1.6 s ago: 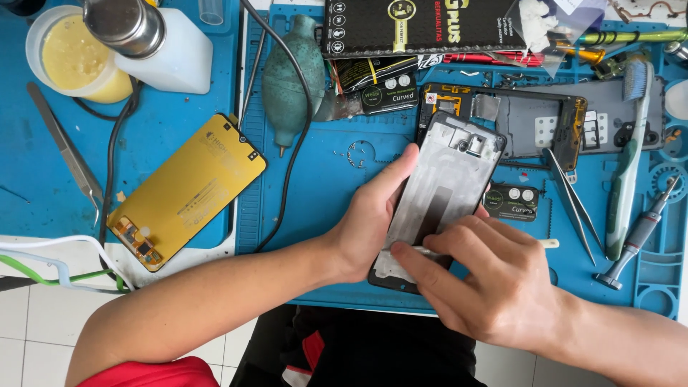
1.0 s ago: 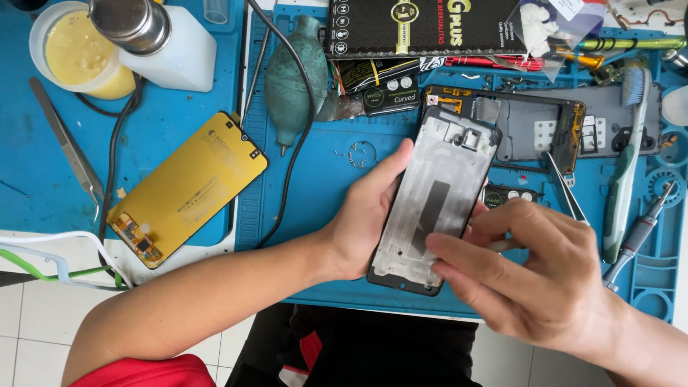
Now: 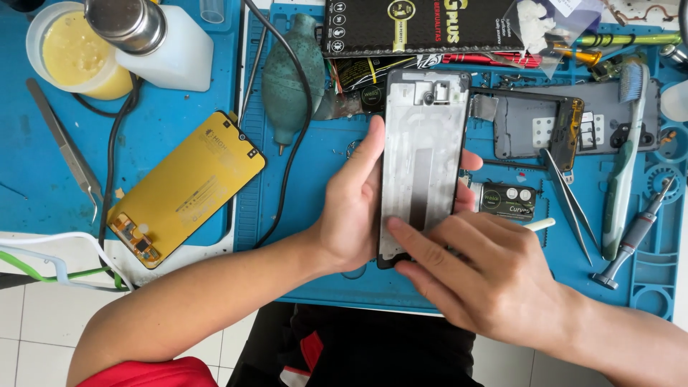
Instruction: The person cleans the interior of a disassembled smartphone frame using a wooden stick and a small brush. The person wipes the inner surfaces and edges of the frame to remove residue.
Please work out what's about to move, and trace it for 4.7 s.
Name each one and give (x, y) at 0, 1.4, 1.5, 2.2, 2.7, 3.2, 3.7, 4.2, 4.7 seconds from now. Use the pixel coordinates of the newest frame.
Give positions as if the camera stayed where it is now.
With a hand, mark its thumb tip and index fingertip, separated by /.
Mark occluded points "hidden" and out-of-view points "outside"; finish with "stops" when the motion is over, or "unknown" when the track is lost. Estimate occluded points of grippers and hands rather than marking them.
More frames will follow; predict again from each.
cream-colored stick tool with a blade tip: (484, 245) (471, 249) (470, 249) (471, 247) (490, 222) (507, 200) (518, 205) stops
left hand: (375, 119)/(476, 165) (388, 128)/(472, 179) (387, 128)/(473, 179) (390, 127)/(468, 171) (380, 120)/(471, 148) (377, 112)/(474, 138) (383, 115)/(478, 143) (391, 116)/(485, 145) (394, 113)/(487, 143)
right hand: (403, 266)/(396, 227) (396, 273)/(388, 254) (396, 273)/(389, 246) (396, 270)/(390, 243) (507, 224)/(477, 171) (489, 187)/(488, 164) (631, 92)/(645, 64) unknown

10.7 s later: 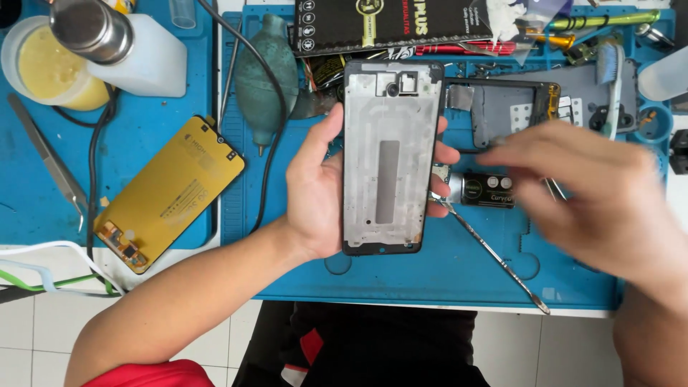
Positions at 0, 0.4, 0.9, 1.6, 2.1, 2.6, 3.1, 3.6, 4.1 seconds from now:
smartphone frame with silver interior and black rim: (389, 158) (377, 147) (370, 148) (379, 152) (371, 144) (373, 143) stops
cream-colored stick tool with a blade tip: (552, 187) (588, 180) (538, 190) (487, 163) (509, 155) (496, 163) (502, 158) (492, 169) (508, 161)
left hand: (338, 105)/(445, 125) (321, 97)/(429, 107) (313, 97)/(421, 107) (324, 101)/(426, 143) (316, 96)/(422, 114) (317, 89)/(424, 136) (320, 94)/(424, 126) (324, 89)/(428, 123) (318, 87)/(430, 125)
right hand: (517, 169)/(485, 161) (540, 206)/(507, 177) (439, 221)/(449, 198) (432, 221)/(443, 199) (449, 216)/(438, 195) (431, 210)/(425, 202) (436, 215)/(428, 203) (425, 225)/(418, 218) (436, 216)/(430, 200)

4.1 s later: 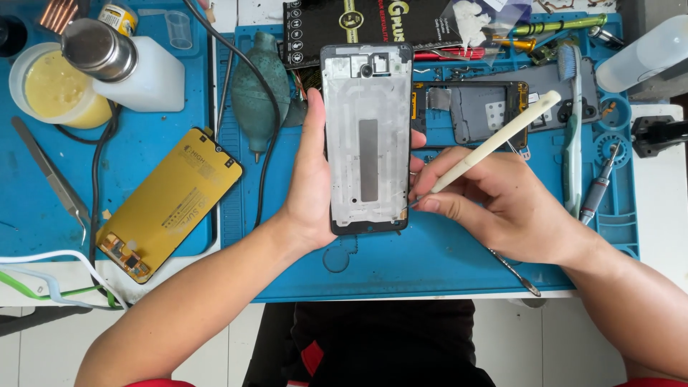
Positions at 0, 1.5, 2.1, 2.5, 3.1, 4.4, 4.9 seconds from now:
smartphone frame with silver interior and black rim: (368, 139) (351, 121) (340, 109) (340, 109) (417, 226) (391, 208) (389, 217)
cream-colored stick tool with a blade tip: (486, 148) (477, 136) stops
slim double-ended metal pry tool: (491, 250) (490, 242) (479, 225) (514, 191) (580, 128) hidden (435, 193)
left hand: (311, 93)/(414, 122) (285, 90)/(404, 100) (270, 92)/(393, 82) (266, 94)/(402, 81) (250, 138)/(444, 127) (369, 135)/(447, 171) (378, 126)/(447, 181)
right hand: (427, 206)/(419, 191) (471, 240)/(450, 221) (454, 223)/(422, 192) (418, 201)/(413, 184) (523, 152)/(496, 155) (439, 198)/(425, 174) (418, 200)/(400, 180)

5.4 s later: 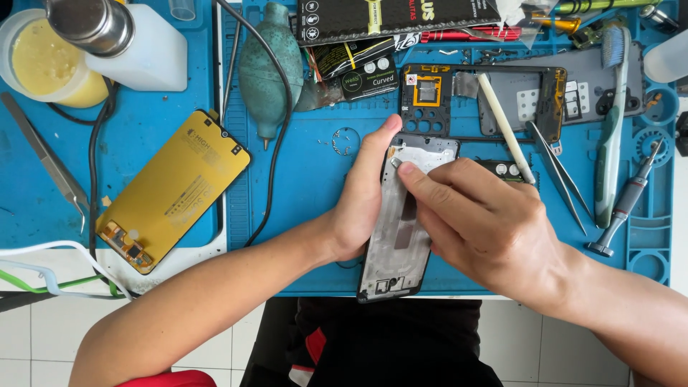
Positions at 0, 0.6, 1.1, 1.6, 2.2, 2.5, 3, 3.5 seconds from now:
cream-colored stick tool with a blade tip: (507, 131) (507, 131) (507, 131) (507, 133) (613, 162) (512, 154) (478, 147) hidden
slim double-ended metal pry tool: (464, 204) (547, 180) (583, 170) (571, 162) stops
left hand: (401, 120)/(429, 176) (398, 121)/(478, 179) (378, 112)/(482, 193) (377, 107)/(477, 183) (383, 111)/(475, 189) (395, 123)/(473, 190) (378, 117)/(455, 168) (379, 122)/(426, 166)
right hand: (430, 187)/(407, 169) (510, 136)/(509, 117) (552, 125)/(561, 114) (517, 164)/(530, 146) (560, 195)/(566, 128) (551, 232)/(497, 144) (489, 168)/(461, 129) (407, 164)/(400, 150)

